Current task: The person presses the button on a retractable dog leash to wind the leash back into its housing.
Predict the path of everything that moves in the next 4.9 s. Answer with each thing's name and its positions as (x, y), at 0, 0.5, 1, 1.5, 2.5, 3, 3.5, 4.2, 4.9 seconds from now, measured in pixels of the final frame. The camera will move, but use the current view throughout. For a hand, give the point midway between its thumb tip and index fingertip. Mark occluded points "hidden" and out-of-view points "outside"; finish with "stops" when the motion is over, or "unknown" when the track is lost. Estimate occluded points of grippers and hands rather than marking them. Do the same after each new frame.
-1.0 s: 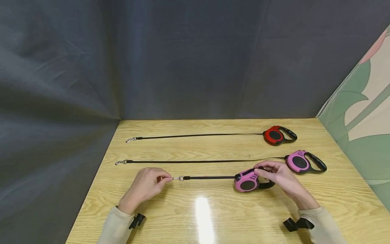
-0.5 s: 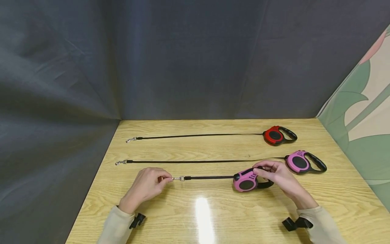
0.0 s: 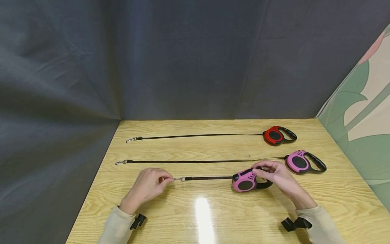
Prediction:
pink retractable dog leash: (245, 182) (243, 183) (242, 183) (241, 184) (237, 183) (233, 184) (231, 184) (229, 184) (225, 182)
left hand: (178, 181) (179, 180) (181, 178) (186, 178) (193, 179) (196, 181) (199, 182) (203, 184) (209, 181)
right hand: (257, 170) (255, 170) (255, 171) (253, 172) (250, 171) (245, 172) (243, 173) (241, 173) (237, 170)

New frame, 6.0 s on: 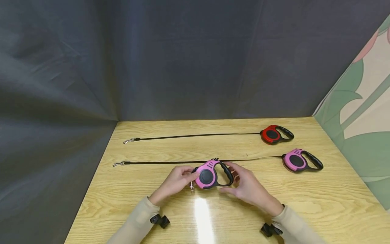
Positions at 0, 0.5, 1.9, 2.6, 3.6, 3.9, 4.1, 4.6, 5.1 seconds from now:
pink retractable dog leash: (207, 176) (205, 182) stops
left hand: (204, 174) (205, 184) (172, 172) (148, 162) (127, 165) (123, 166) (122, 167) (123, 169) (123, 171)
right hand: (225, 176) (222, 182) (259, 162) (287, 152) (309, 152) (311, 152) (313, 151) (314, 146) (313, 149)

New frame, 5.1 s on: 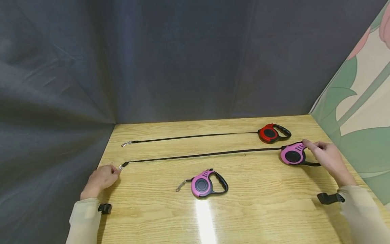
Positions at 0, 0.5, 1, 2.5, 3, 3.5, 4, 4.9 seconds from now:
pink retractable dog leash: (293, 155) (297, 155) (300, 156) (293, 153) (291, 152) (288, 153) (285, 154) (283, 154)
left hand: (121, 174) (118, 169) (113, 165) (115, 163) (115, 162) (116, 163) (117, 163) (119, 163)
right hand: (310, 147) (316, 147) (321, 147) (314, 143) (311, 144) (308, 144) (306, 145) (302, 145)

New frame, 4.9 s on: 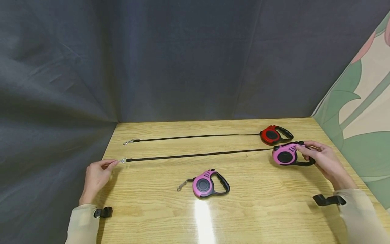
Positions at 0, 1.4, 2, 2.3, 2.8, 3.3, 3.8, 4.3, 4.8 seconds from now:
pink retractable dog leash: (285, 156) (281, 157) (280, 157) (279, 157) (277, 157) (275, 157) (274, 158) (273, 159) (271, 159)
left hand: (121, 161) (124, 160) (126, 160) (125, 161) (127, 162) (126, 162) (128, 162) (130, 161) (132, 161)
right hand: (304, 147) (299, 148) (298, 149) (298, 149) (295, 149) (293, 149) (292, 150) (290, 151) (288, 151)

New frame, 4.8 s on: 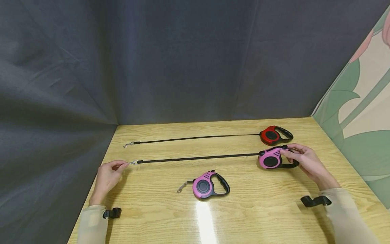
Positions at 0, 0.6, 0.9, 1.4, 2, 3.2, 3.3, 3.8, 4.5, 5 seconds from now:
pink retractable dog leash: (271, 159) (270, 160) (269, 160) (268, 160) (266, 160) (264, 160) (263, 160) (262, 160) (259, 160) (257, 160)
left hand: (132, 164) (132, 164) (134, 164) (134, 164) (134, 164) (137, 164) (137, 164) (139, 164) stops
right hand: (288, 151) (286, 150) (285, 151) (284, 150) (282, 150) (279, 150) (279, 150) (276, 150) (274, 150) (272, 150)

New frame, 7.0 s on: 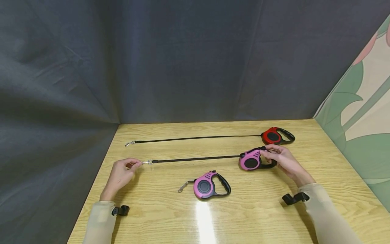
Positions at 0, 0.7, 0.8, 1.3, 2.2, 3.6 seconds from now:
pink retractable dog leash: (251, 161) (249, 161) (248, 161) (247, 160) (246, 160) (243, 161)
right hand: (267, 152) (264, 151) (264, 151) (263, 150) (262, 150) (258, 151)

